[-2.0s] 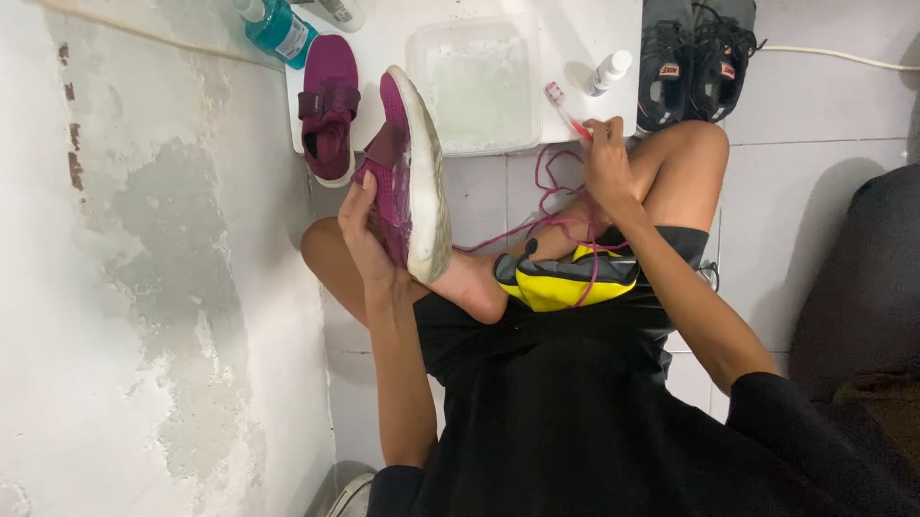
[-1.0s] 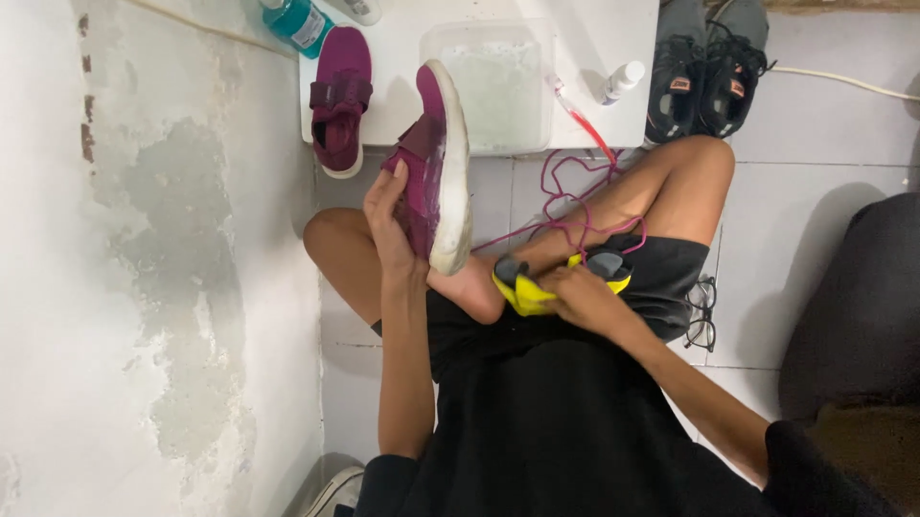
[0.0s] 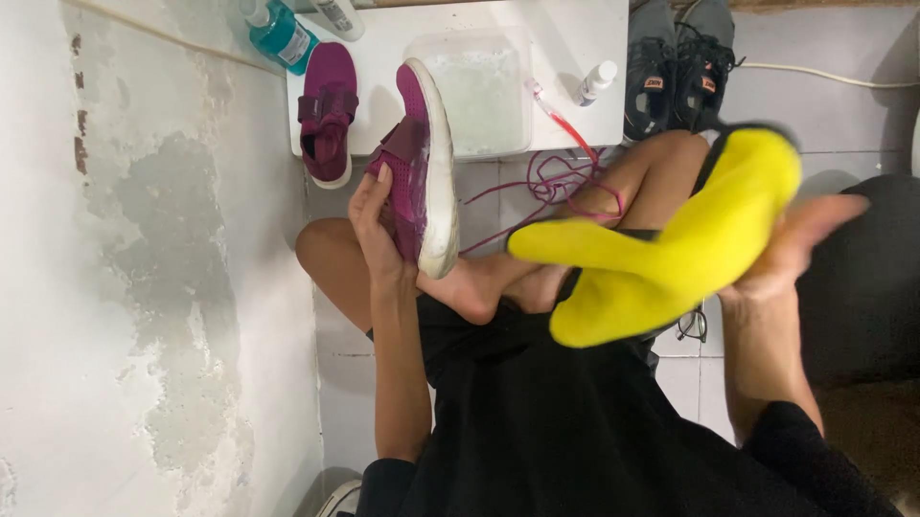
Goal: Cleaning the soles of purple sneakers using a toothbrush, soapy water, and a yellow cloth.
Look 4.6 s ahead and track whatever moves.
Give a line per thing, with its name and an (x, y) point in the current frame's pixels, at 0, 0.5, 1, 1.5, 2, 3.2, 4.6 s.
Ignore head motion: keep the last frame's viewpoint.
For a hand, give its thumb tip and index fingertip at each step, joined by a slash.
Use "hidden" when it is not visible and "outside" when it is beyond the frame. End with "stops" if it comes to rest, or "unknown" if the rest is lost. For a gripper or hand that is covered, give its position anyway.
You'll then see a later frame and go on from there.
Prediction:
purple sneaker with white sole: (423, 169) (407, 161) (427, 174) (470, 205) (488, 226) (454, 151) (439, 165)
yellow and grey cloth: (673, 247) (623, 243) (546, 284) (646, 75) (573, 106) (530, 169) (600, 195)
left hand: (383, 172)/(399, 177) (363, 164)/(376, 161) (382, 199)/(393, 182) (416, 255)/(424, 236) (442, 245)/(449, 229) (450, 176)/(465, 205) (402, 156)/(416, 186)
right hand: (844, 207)/(751, 224) (677, 231)/(638, 234) (617, 241)/(555, 251) (665, 171)/(665, 126) (568, 186)/(556, 150) (543, 228)/(537, 261) (685, 156)/(622, 173)

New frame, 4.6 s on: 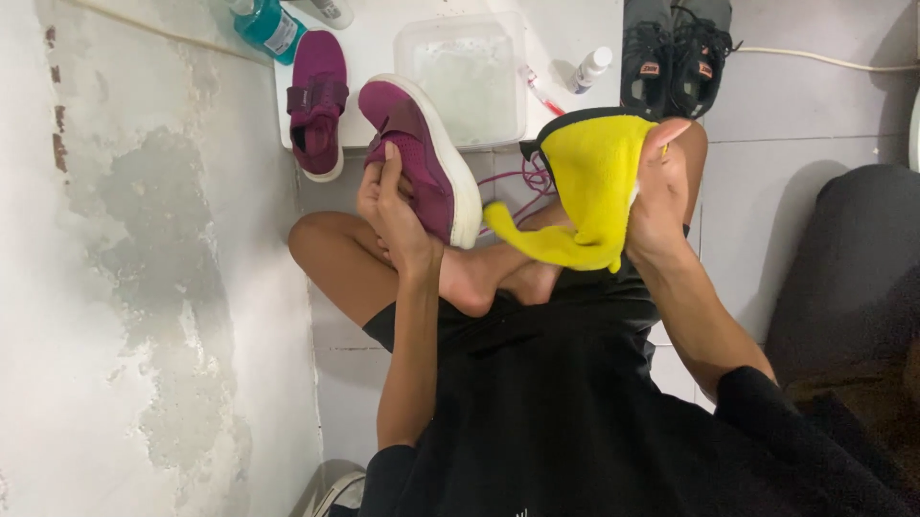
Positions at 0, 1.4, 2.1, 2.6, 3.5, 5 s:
purple sneaker with white sole: (423, 158) (421, 150) (425, 153) (423, 149) (456, 144) (411, 133)
yellow and grey cloth: (586, 187) (573, 183) (575, 189) (618, 173) (531, 56) (467, 210)
left hand: (385, 150)/(400, 181) (390, 150)/(406, 175) (390, 152)/(404, 177) (388, 153)/(402, 176) (420, 173)/(428, 168) (377, 163)/(389, 177)
right hand: (671, 145)/(607, 164) (598, 175)/(596, 156) (627, 147)/(636, 128) (659, 146)/(728, 118) (526, 140)/(534, 152) (485, 256)/(475, 237)

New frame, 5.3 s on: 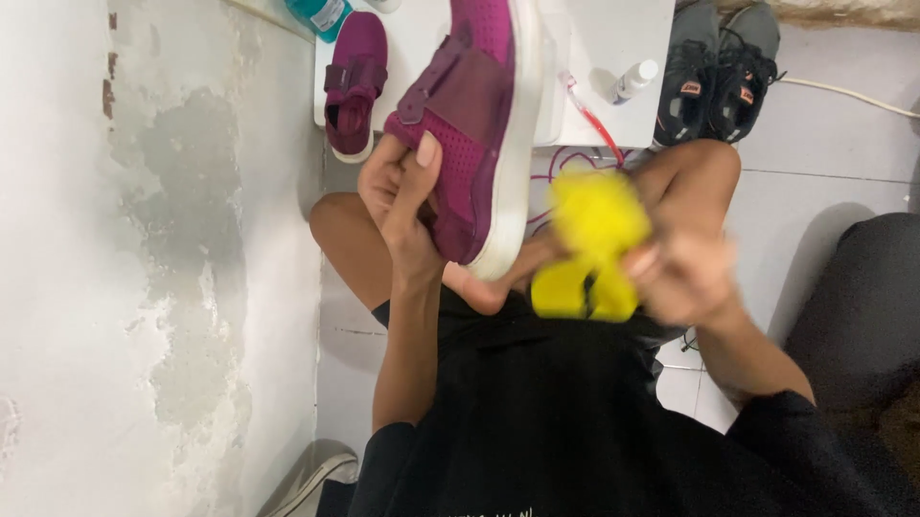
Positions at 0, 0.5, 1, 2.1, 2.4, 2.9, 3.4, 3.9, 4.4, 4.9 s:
purple sneaker with white sole: (477, 126) (461, 132) (500, 146) (533, 161) (535, 171) (479, 128) (458, 115) (482, 126) (508, 124) (474, 144)
yellow and grey cloth: (592, 244) (547, 282) (569, 52) (613, 38) (617, 69) (522, 239) (559, 300) (535, 278) stops
left hand: (422, 156)/(430, 152) (411, 158)/(425, 136) (453, 190)/(463, 176) (502, 245)/(482, 275) (493, 235)/(462, 268) (465, 162)/(456, 194) (413, 129)/(425, 154) (428, 150)/(443, 169) (523, 184)/(505, 145) (503, 201)/(471, 168)
right hand: (637, 265)/(627, 253) (563, 291)/(553, 280) (574, 90)/(569, 58) (638, 87)/(616, 70) (617, 115)/(605, 75) (553, 196)/(546, 163) (511, 291)/(504, 260) (587, 230)/(524, 184) (532, 222)/(521, 167) (604, 144)/(632, 117)

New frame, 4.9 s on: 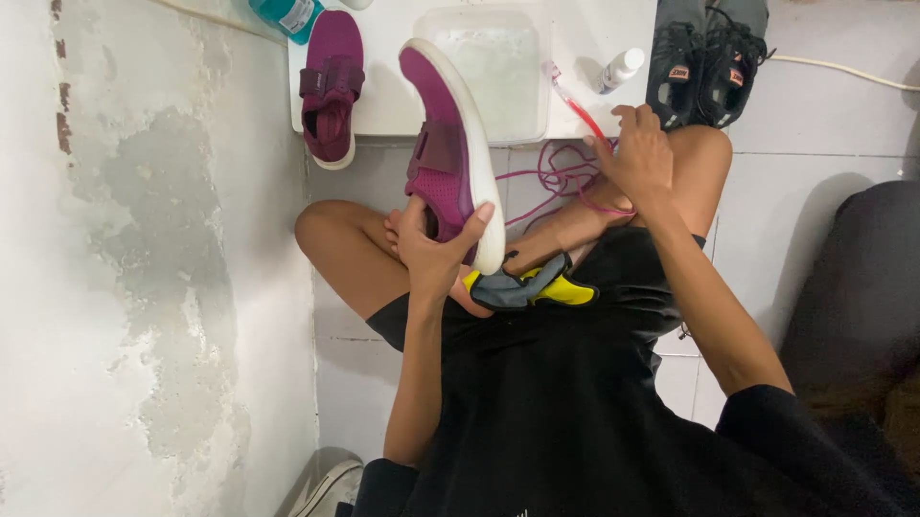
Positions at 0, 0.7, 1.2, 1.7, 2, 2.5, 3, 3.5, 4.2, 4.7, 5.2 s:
purple sneaker with white sole: (454, 155) (394, 165) (376, 175) (380, 176) (383, 177) (381, 180) (385, 170) (407, 131) (423, 134) (442, 110) (449, 103)
red and clear toothbrush: (579, 111) (572, 95) (479, 77) (472, 66) (464, 80) (478, 71) (502, 90) (513, 73) (527, 72) (480, 107) (476, 172)
left hand: (487, 212)/(453, 179) (421, 192)/(390, 169) (413, 207)/(381, 182) (418, 213)/(383, 182) (415, 210)/(388, 189) (404, 210)/(387, 191) (405, 203)/(388, 175) (435, 200)/(424, 176) (419, 148)/(427, 170) (421, 128)/(425, 169) (412, 113)/(431, 163)
right hand: (589, 142)/(616, 114) (580, 133)/(586, 129) (506, 87)/(515, 86) (498, 80)/(504, 82) (500, 93)/(497, 92) (502, 89)/(516, 85) (526, 103)/(542, 102) (538, 87)/(544, 97) (550, 90)/(547, 94) (518, 110)/(529, 141) (521, 167)/(527, 185)

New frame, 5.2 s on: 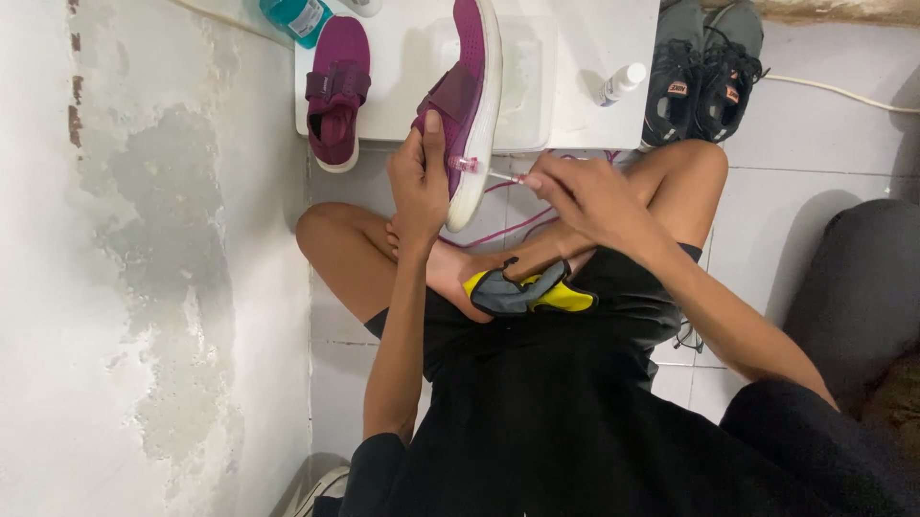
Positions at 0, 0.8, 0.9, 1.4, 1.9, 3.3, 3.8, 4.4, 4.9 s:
purple sneaker with white sole: (464, 109) (478, 123) (479, 122) (478, 119) (490, 110) (490, 122) (496, 119) (510, 126) (514, 122)
red and clear toothbrush: (507, 177) (559, 119) (538, 156) (534, 162) (525, 206) (563, 113) (542, 155) (551, 127) (545, 134)
left hand: (428, 117)/(443, 168) (432, 122)/(442, 185) (436, 119)/(446, 184) (431, 124)/(437, 192) (437, 118)/(449, 187) (452, 124)/(456, 193) (445, 128)/(443, 199) (461, 134)/(457, 203) (471, 137)/(464, 206)
right hand: (533, 174)/(537, 193) (597, 141)/(610, 154) (584, 175)/(591, 192) (571, 185)/(579, 193) (565, 227)/(552, 212) (593, 140)/(609, 162) (584, 156)/(587, 178) (580, 149)/(593, 167) (565, 156)/(580, 171)

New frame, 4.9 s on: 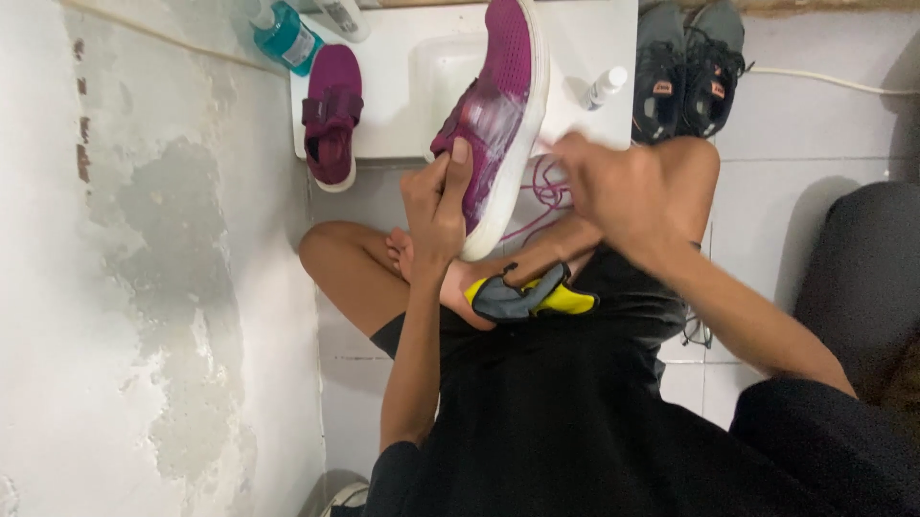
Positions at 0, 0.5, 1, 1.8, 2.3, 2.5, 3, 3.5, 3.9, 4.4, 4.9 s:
purple sneaker with white sole: (496, 126) (493, 124) (475, 98) (462, 101) (473, 134) (474, 132) (457, 125) (460, 128) (454, 127) (485, 156) (521, 185)
red and clear toothbrush: (529, 136) (525, 136) (532, 146) (520, 161) (510, 174) (532, 129) (525, 166) (509, 233) (530, 168) (549, 132) (637, 51)
left hand: (455, 143)/(454, 210) (478, 152)/(472, 205) (499, 166)/(486, 202) (482, 185)/(467, 223) (461, 175)/(455, 214) (460, 167)/(462, 218) (422, 157)/(446, 197) (419, 156)/(448, 192) (416, 153)/(445, 193) (448, 195)/(459, 207) (453, 245)/(467, 251)
right hand: (550, 156)/(566, 170) (551, 162)/(570, 172) (559, 159)/(562, 176) (569, 182)/(558, 165) (537, 183)/(552, 190) (569, 149)/(589, 162) (582, 158)/(598, 178) (533, 238)/(550, 236) (578, 184)/(581, 174) (586, 152)/(586, 150) (665, 79)/(637, 127)

